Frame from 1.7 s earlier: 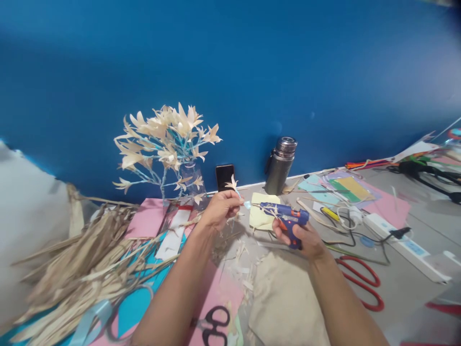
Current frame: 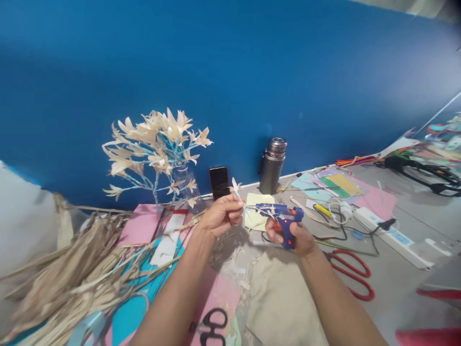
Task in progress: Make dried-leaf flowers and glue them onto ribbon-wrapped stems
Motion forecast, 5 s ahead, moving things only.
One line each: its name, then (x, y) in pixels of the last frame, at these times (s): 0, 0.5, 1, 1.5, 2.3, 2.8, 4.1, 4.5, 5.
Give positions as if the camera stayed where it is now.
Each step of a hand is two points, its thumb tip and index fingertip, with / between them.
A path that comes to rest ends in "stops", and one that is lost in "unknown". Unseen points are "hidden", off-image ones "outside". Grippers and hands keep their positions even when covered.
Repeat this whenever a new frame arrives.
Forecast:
blue hot glue gun: (282, 216) (282, 216) (282, 216) (262, 225) stops
dried-leaf flower on ribbon-wrapped stem: (237, 191) (237, 190) (233, 189) (230, 185) (251, 198) (250, 201) (242, 198) (246, 197) (246, 197)
left hand: (245, 205)/(239, 204) (245, 205)/(241, 204) (241, 204)/(238, 202) (238, 202)/(236, 199) (261, 215)/(253, 214) (257, 217)/(251, 217) (253, 210)/(247, 214) (263, 206)/(256, 215) (259, 208)/(253, 216)
right hand: (294, 227)/(270, 228) (294, 225)/(271, 228) (292, 224)/(270, 228) (267, 235)/(269, 232) (264, 215)/(262, 225) (261, 220)/(263, 228) (258, 221)/(254, 224) (265, 216)/(261, 220) (259, 219)/(257, 220)

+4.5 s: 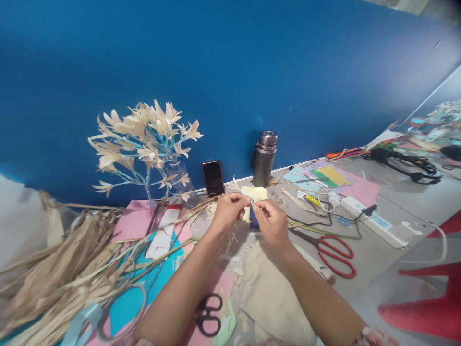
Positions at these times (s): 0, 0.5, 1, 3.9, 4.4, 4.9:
dried-leaf flower on ribbon-wrapped stem: (238, 188) (238, 189) (220, 181) (204, 234) (198, 237) (198, 236)
left hand: (253, 197)/(247, 206) (251, 199)/(245, 207) (237, 186)/(229, 197) unknown
right hand: (256, 206)/(253, 210) (250, 210)/(249, 211) (275, 199)/(276, 196) (226, 256)/(233, 257) (226, 258)/(230, 258) (218, 268)/(222, 271)

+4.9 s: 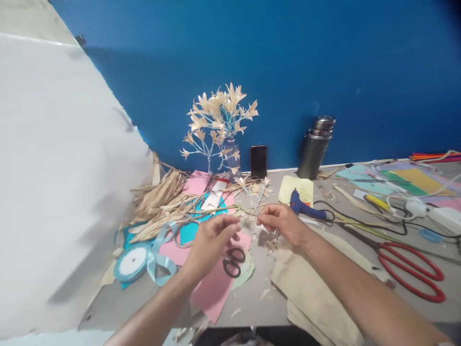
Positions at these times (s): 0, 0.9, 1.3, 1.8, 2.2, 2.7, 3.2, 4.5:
dried-leaf flower on ribbon-wrapped stem: (245, 189) (221, 188) (252, 188) (264, 204) (268, 209) (268, 204) (306, 176) (248, 175)
dried-leaf flower on ribbon-wrapped stem: (264, 186) (264, 186) (264, 186) (264, 186) (264, 186) (264, 186) (264, 186) (239, 178)
left hand: (238, 228)/(239, 229) (240, 212)/(234, 217) (249, 220)/(245, 223) (251, 219)/(253, 222) (254, 225)/(253, 229) (260, 223)/(255, 226) (255, 193)/(253, 198) (245, 197)/(243, 200)
right hand: (258, 217)/(261, 224) (261, 205)/(265, 220) (265, 202)/(265, 209) (256, 219)/(261, 212) (258, 215)/(264, 217) (260, 211)/(261, 214) (295, 180)/(300, 188) (242, 188)/(248, 193)

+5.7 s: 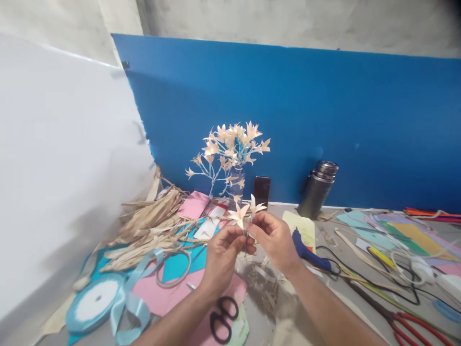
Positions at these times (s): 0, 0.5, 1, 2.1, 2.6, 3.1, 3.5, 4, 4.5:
dried-leaf flower on ribbon-wrapped stem: (254, 210) (254, 211) (251, 208) (252, 209) (260, 212) (265, 206) (265, 207) (263, 211) (270, 208)
dried-leaf flower on ribbon-wrapped stem: (239, 217) (235, 215) (226, 208) (227, 209) (238, 209) (245, 202) (245, 202) (246, 207) (249, 202)
left hand: (249, 236)/(244, 237) (249, 239)/(243, 238) (244, 233)/(238, 232) (241, 232)/(233, 229) (247, 234)/(235, 235) (245, 235)/(243, 235) (248, 239)/(249, 240) (253, 244)/(251, 248) (249, 243)/(248, 244)
right hand: (247, 224)/(252, 229) (247, 224)/(252, 230) (247, 226)/(247, 227) (242, 230)/(243, 229) (243, 233)/(244, 238) (247, 225)/(253, 238) (248, 225)/(253, 237) (250, 230)/(250, 240) (248, 224)/(248, 232)

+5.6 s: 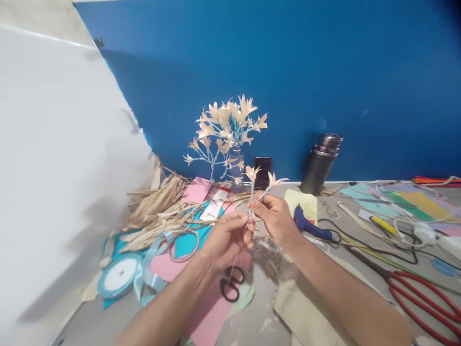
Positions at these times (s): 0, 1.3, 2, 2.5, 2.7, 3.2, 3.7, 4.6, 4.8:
dried-leaf flower on ribbon-wrapped stem: (270, 185) (271, 185) (260, 194) (244, 201) (241, 194) (230, 196) (226, 216) (257, 190) (255, 190)
dried-leaf flower on ribbon-wrapped stem: (253, 180) (247, 183) (232, 196) (242, 184) (237, 181) (247, 188) (242, 194) (243, 193) (238, 194)
left hand: (252, 220)/(251, 228) (256, 221)/(252, 228) (251, 215)/(246, 220) (253, 220)/(248, 228) (246, 214)/(242, 221) (245, 216)/(245, 222) (248, 224)/(243, 230) (254, 218)/(250, 223) (249, 214)/(244, 209)
right hand: (250, 203)/(249, 211) (250, 205)/(252, 212) (245, 209)/(243, 211) (245, 208)/(251, 215) (244, 206)/(246, 211) (245, 210)/(246, 215) (244, 215)/(251, 223) (244, 209)/(252, 215) (242, 209)/(254, 217)

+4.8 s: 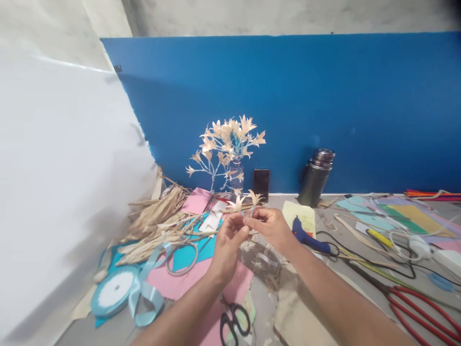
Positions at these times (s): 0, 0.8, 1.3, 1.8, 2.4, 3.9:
dried-leaf flower on ribbon-wrapped stem: (254, 202) (257, 198) (261, 198) (253, 188) (256, 197) (247, 229)
dried-leaf flower on ribbon-wrapped stem: (238, 206) (235, 202) (241, 200) (231, 206) (250, 231) (238, 197)
left hand: (248, 226)/(244, 221) (252, 225)/(248, 226) (254, 229)/(249, 228) (240, 220)/(237, 218) (232, 223)/(234, 223) (232, 226)/(230, 225)
right hand: (242, 221)/(253, 229) (245, 216)/(251, 224) (247, 215)/(252, 222) (265, 203)/(263, 209) (260, 250)/(259, 256) (264, 247)/(262, 242)

